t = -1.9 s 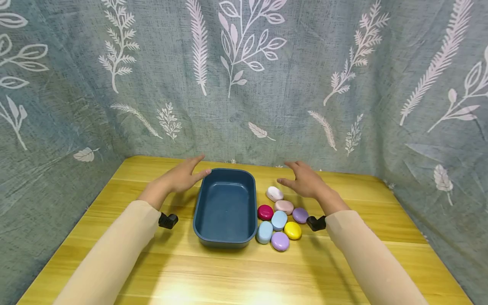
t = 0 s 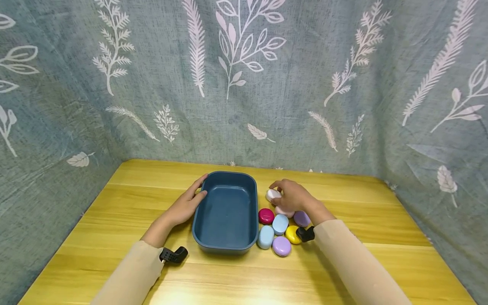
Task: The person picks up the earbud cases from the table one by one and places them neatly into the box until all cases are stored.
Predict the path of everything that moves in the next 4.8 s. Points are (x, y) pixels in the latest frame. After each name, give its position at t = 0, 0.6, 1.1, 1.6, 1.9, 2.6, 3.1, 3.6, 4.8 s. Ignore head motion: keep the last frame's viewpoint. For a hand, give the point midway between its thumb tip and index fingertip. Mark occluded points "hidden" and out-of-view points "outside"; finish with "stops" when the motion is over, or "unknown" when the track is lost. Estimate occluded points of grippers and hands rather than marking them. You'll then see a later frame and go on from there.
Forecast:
white earbud case: (274, 197) (275, 194) (275, 191) (273, 189) (272, 187) (268, 187) (262, 188) (256, 191) (248, 198)
right hand: (275, 193) (276, 190) (275, 188) (273, 185) (272, 185) (269, 185) (264, 187) (258, 189) (250, 196)

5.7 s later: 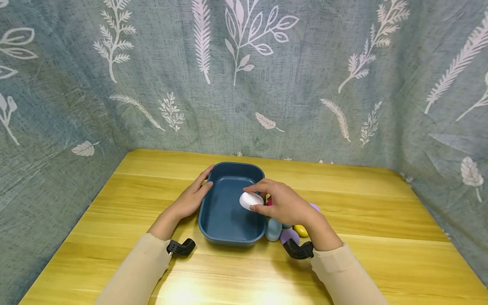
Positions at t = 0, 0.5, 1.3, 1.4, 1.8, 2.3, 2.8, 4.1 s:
white earbud case: (252, 201) (249, 206) (246, 214) (246, 216) (245, 219) (245, 222) (245, 225) (244, 228)
right hand: (253, 198) (250, 204) (247, 212) (246, 213) (246, 217) (245, 221) (245, 223) (246, 227)

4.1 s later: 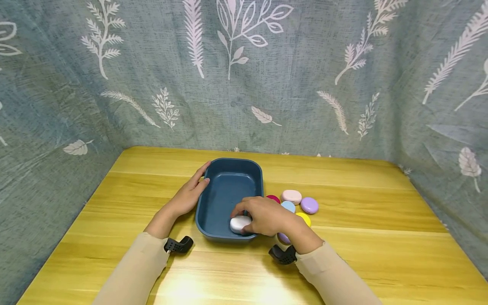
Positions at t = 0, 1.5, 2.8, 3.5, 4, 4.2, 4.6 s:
right hand: (243, 223) (246, 209) (263, 189) (273, 186) (279, 184) (282, 185) (284, 186)

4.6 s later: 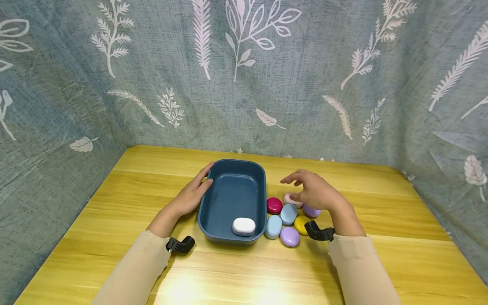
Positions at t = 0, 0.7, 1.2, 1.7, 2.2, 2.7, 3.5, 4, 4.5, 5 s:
pale pink earbud case: (293, 200) (293, 200) (293, 200) (293, 200) (293, 199) (292, 199) (292, 194) (292, 190) (289, 187) (287, 184)
right hand: (288, 189) (293, 192) (295, 195) (296, 196) (296, 198) (294, 196) (293, 191) (292, 187) (290, 184) (287, 181)

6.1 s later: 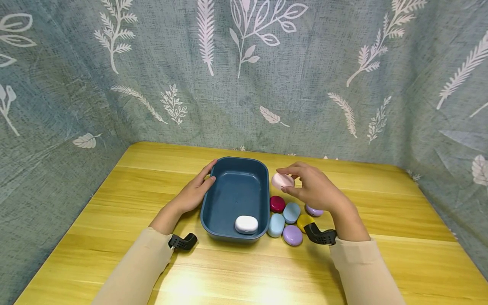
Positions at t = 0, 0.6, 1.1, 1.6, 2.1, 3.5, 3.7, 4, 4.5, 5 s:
pale pink earbud case: (284, 181) (275, 183) (270, 185) (266, 186) (261, 188) (254, 197) (253, 198) (252, 197) (251, 199) (250, 204)
right hand: (284, 180) (276, 182) (271, 184) (267, 184) (262, 187) (255, 195) (254, 196) (253, 196) (252, 198) (251, 202)

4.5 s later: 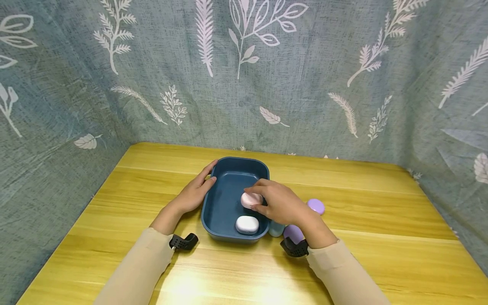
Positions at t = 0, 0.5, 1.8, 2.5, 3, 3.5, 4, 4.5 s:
pale pink earbud case: (252, 200) (251, 205) (250, 207) stops

